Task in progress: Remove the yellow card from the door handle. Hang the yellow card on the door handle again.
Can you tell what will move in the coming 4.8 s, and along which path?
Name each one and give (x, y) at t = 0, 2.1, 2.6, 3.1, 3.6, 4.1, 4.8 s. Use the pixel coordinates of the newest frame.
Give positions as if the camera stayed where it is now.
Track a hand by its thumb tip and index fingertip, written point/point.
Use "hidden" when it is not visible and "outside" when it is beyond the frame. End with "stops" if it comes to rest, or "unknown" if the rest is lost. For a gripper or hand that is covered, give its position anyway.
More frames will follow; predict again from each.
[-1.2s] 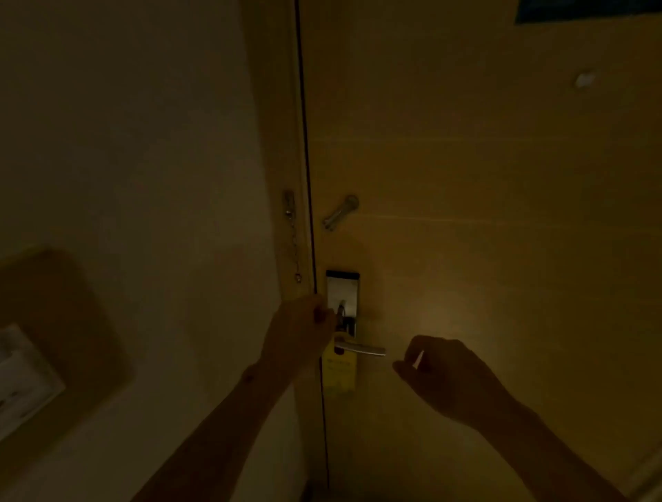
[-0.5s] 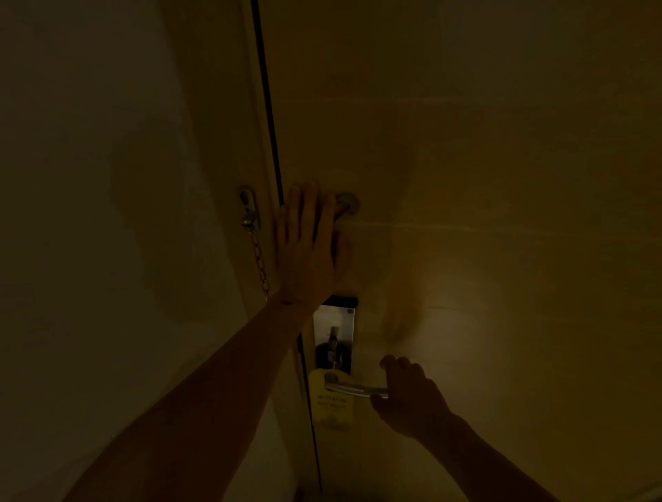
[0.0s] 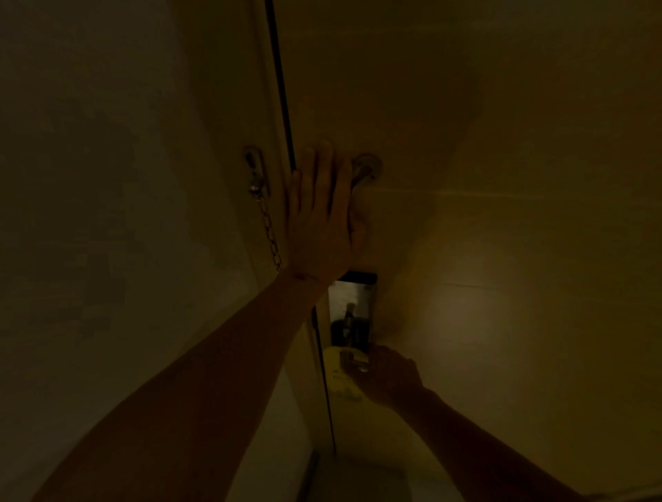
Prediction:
yellow door hanger card: (340, 377) hidden hidden (270, 474) (257, 500) outside outside
wooden door with metal lever handles: (486, 233) (486, 233) (441, 262) (481, 288) (543, 360) outside hidden
right hand: (343, 358)/(359, 350) (365, 376)/(376, 339) (373, 392)/(369, 362) (376, 444)/(368, 420) outside outside unknown

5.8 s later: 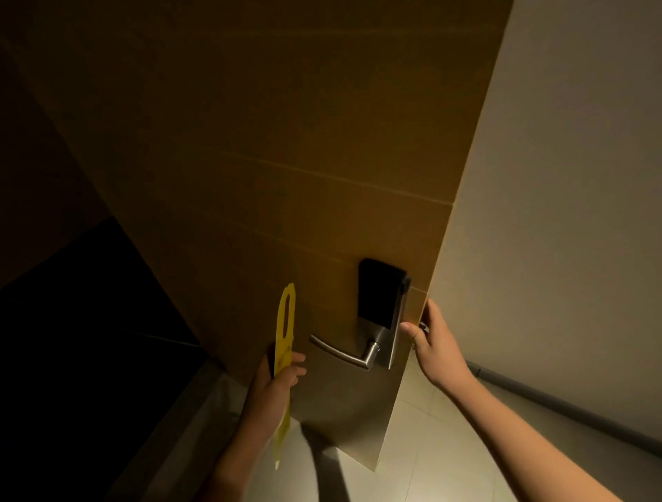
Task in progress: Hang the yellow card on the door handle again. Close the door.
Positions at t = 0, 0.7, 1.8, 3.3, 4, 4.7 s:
yellow door hanger card: (283, 367) (315, 325) (375, 378) (254, 498) hidden hidden
wooden door with metal lever handles: (290, 202) (307, 183) (316, 199) (233, 301) outside outside
left hand: (304, 371)/(306, 358) (325, 327)/(330, 316) (377, 400)/(369, 349) outside/(243, 490) outside outside
right hand: (399, 318)/(408, 290) (390, 295)/(412, 274) (389, 299)/(416, 270) (330, 485)/(304, 465) outside outside

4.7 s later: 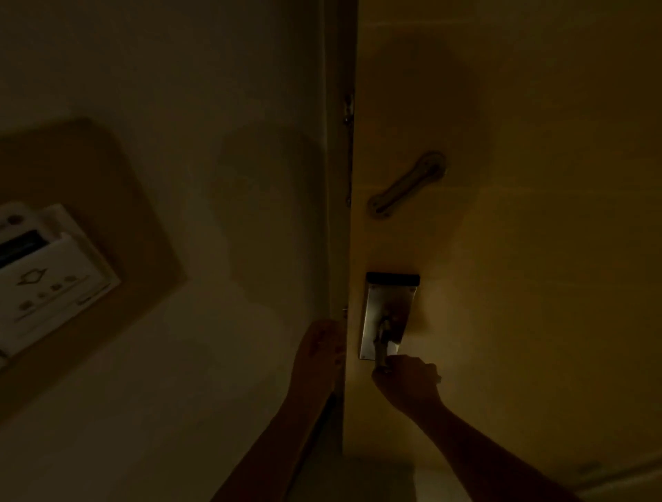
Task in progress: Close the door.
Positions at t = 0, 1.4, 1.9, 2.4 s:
wooden door with metal lever handles: (507, 238) (471, 208) stops
left hand: (333, 331)/(345, 329) (344, 290)/(350, 289) (343, 285)/(344, 273) (346, 281)/(345, 268)
right hand: (379, 367)/(387, 382) (373, 279)/(384, 297) (373, 271)/(385, 289) (373, 267)/(383, 287)

